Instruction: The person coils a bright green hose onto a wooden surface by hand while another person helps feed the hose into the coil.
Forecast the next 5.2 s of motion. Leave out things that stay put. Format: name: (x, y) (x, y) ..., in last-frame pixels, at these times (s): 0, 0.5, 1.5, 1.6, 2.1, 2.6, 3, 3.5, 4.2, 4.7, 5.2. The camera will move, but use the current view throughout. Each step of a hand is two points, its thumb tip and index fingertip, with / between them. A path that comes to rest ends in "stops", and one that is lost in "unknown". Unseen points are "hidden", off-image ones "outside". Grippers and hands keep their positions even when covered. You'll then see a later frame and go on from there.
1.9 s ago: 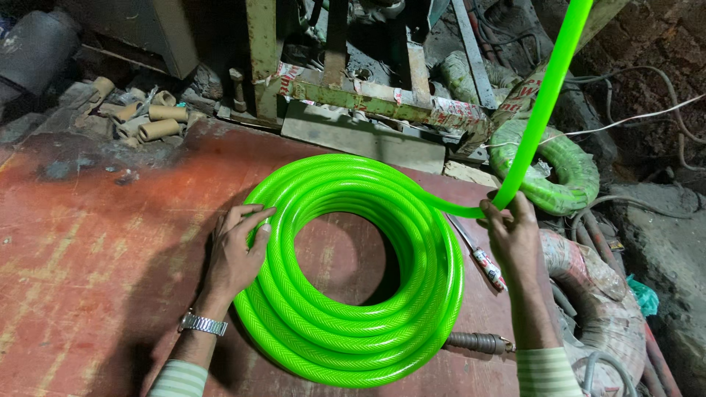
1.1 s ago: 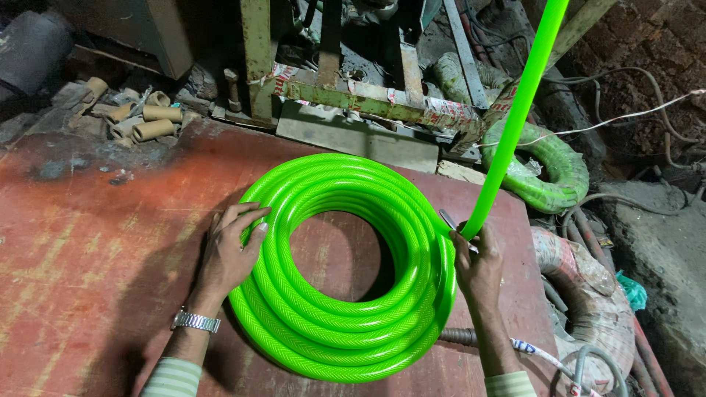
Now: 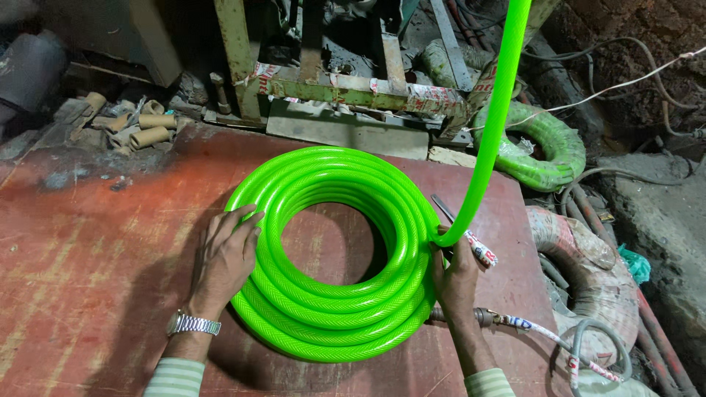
bright green braided hose: (333, 181) (333, 179) (375, 182) (375, 182) (360, 183) (352, 182) (351, 181) (352, 182) (349, 181) stops
left hand: (258, 231)/(264, 216) (317, 214)/(324, 206) (365, 165)/(362, 153) (365, 171)/(362, 161) (378, 223)/(379, 210) (362, 245)/(362, 233) (347, 256)/(348, 231) (332, 285)/(342, 273) (321, 307)/(327, 299) (306, 319)/(307, 298) (278, 289)/(275, 242)
right hand: (430, 241)/(441, 231) (433, 250)/(437, 227) (444, 252)/(433, 232) (446, 247)/(441, 234) (430, 249)/(443, 234) (429, 255)/(440, 236) (426, 255)/(439, 237) (422, 268)/(441, 247) (419, 279)/(442, 255) (413, 286)/(440, 259) (400, 317)/(419, 285)

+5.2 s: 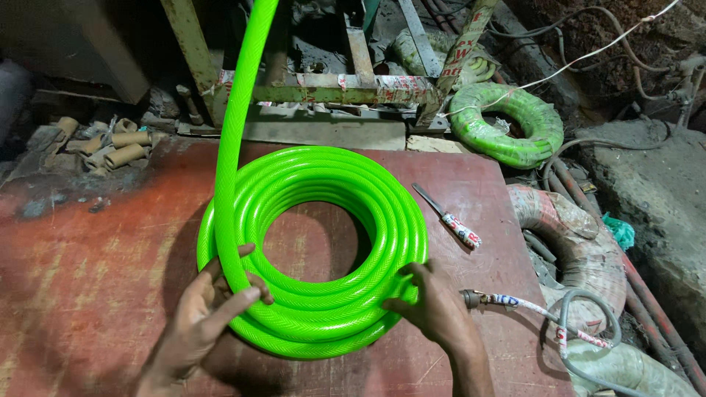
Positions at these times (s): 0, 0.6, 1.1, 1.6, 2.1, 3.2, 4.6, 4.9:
bright green braided hose: (317, 180) (310, 181) (309, 181) (308, 180) (304, 180) (304, 178) stops
left hand: (256, 292)/(251, 247) (242, 283)/(252, 263) (226, 266)/(219, 240) (214, 253)/(218, 247) (212, 252)/(204, 219) (215, 250)/(208, 224) (219, 251)/(219, 224) (219, 250)/(217, 223)
right hand: (386, 306)/(402, 274) (359, 332)/(359, 322) (340, 336)/(338, 322) (287, 342)/(280, 326) (267, 335)/(255, 312) (247, 337)/(237, 305) (329, 10)/outside (367, 28)/(393, 14)

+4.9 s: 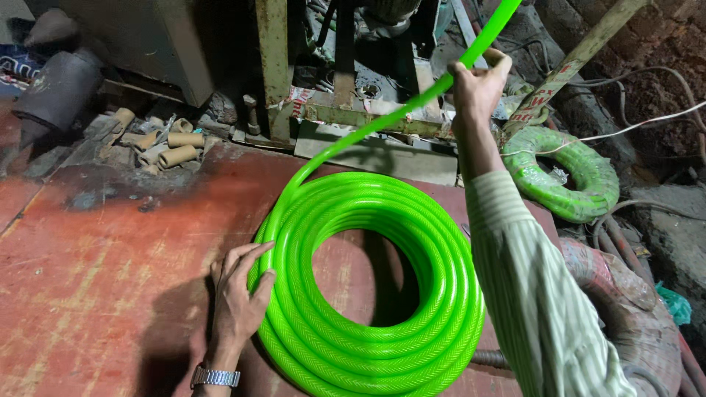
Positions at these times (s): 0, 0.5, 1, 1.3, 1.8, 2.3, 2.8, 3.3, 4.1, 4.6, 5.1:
bright green braided hose: (364, 207) (365, 210) (368, 211) (369, 211) (370, 210) (368, 210) (370, 210) (370, 211) (371, 212) (371, 214) (378, 216)
left hand: (270, 274)/(272, 245) (270, 273)/(273, 246) (269, 274)/(273, 246) (269, 274)/(272, 245) (270, 274)/(273, 246) (270, 274)/(272, 246) (270, 274)/(274, 246) (272, 270)/(275, 247) (271, 269)/(273, 246) (270, 269)/(273, 245) (298, 267)/(300, 257)
right hand: (454, 66)/(483, 56) (511, 121)/(507, 122) (509, 158)/(510, 156) (496, 166)/(499, 164) (482, 185)/(486, 181) (483, 210)/(485, 202) (470, 233)/(473, 221) (467, 240)/(471, 228) (503, 239)/(505, 224) (518, 269)/(535, 252) (472, 289)/(469, 259)

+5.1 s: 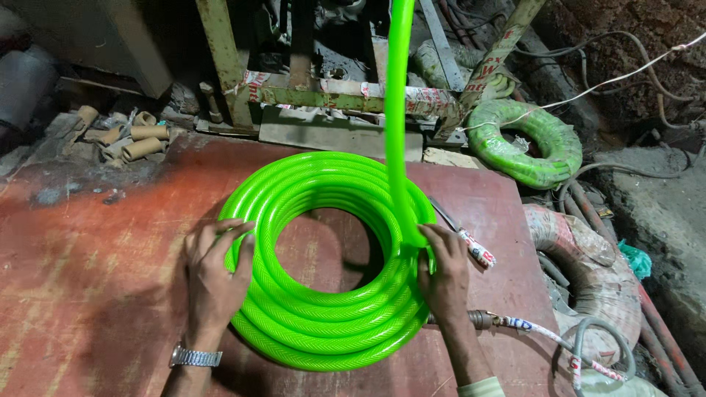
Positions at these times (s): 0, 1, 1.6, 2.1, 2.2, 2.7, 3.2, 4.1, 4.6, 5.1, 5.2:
bright green braided hose: (329, 185) (356, 188) (350, 188) (345, 187) (346, 187) (344, 187) (342, 188) (340, 187) stops
left hand: (252, 238)/(253, 228) (335, 168)/(337, 146) (320, 197)/(324, 180) (330, 228)/(335, 206) (333, 235)/(334, 212) (352, 276)/(356, 266) (347, 311)/(352, 295) (331, 342)/(336, 302) (306, 326)/(288, 274) (264, 305)/(270, 280) (265, 305)/(259, 260)
right hand: (427, 251)/(421, 222) (424, 214)/(431, 216) (435, 210)/(444, 193) (437, 219)/(443, 201) (433, 224)/(437, 202) (441, 242)/(445, 224) (443, 261)/(448, 246) (436, 283)/(452, 264) stops

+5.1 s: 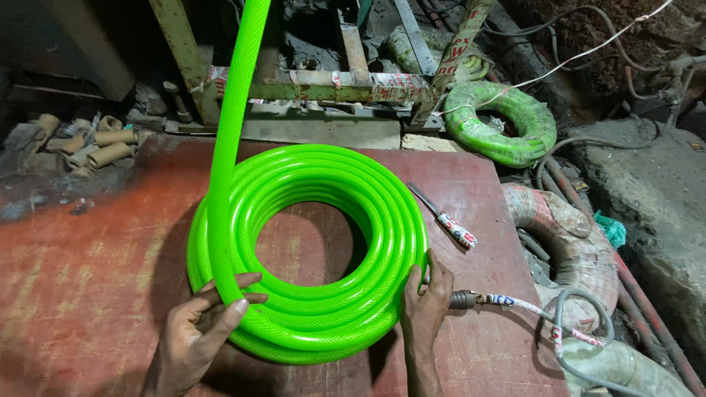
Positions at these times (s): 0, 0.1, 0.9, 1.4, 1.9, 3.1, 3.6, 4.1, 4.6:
bright green braided hose: (311, 179) (311, 180) (303, 179) (299, 181) (296, 180) (296, 182) (295, 182) (292, 183) (285, 182)
left hand: (244, 303)/(249, 279) (245, 304)/(236, 259) (225, 294)/(217, 249) (214, 277)/(220, 289) (206, 283)/(194, 250) (193, 267)/(180, 250) (199, 268)/(182, 251) (200, 265)/(186, 249) (201, 249)/(185, 216)
right hand: (419, 269)/(431, 249) (419, 269)/(432, 249) (416, 264)/(427, 252) (413, 277)/(431, 246) (356, 354)/(361, 327) (343, 356)/(348, 345) (287, 365)/(290, 351) (260, 367)/(241, 334) (283, 167)/(278, 152)

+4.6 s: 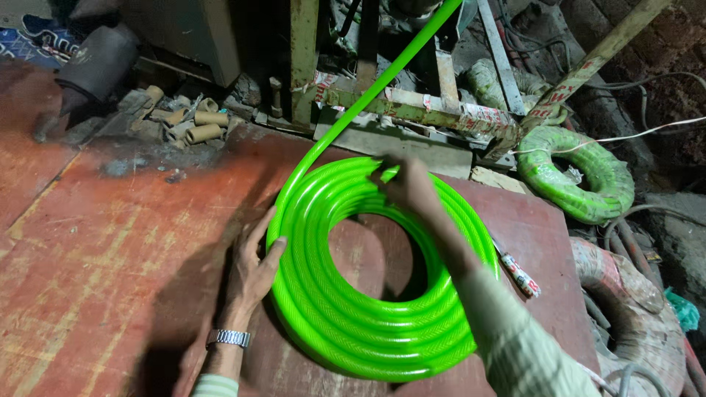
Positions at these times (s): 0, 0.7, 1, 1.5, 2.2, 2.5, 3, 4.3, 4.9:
bright green braided hose: (371, 193) (378, 187) (379, 187) (385, 188) (381, 189) (381, 189) (383, 189) (388, 189) (396, 193)
left hand: (282, 240)/(273, 206) (274, 224)/(284, 202) stops
right hand: (375, 178)/(371, 163) (436, 24)/(448, 19) (461, 69)/(467, 71) (561, 115)/(564, 116) (508, 152)/(516, 140) (492, 166)/(495, 151) (483, 181)/(486, 173) (519, 201)/(518, 191) (484, 208)/(484, 213)

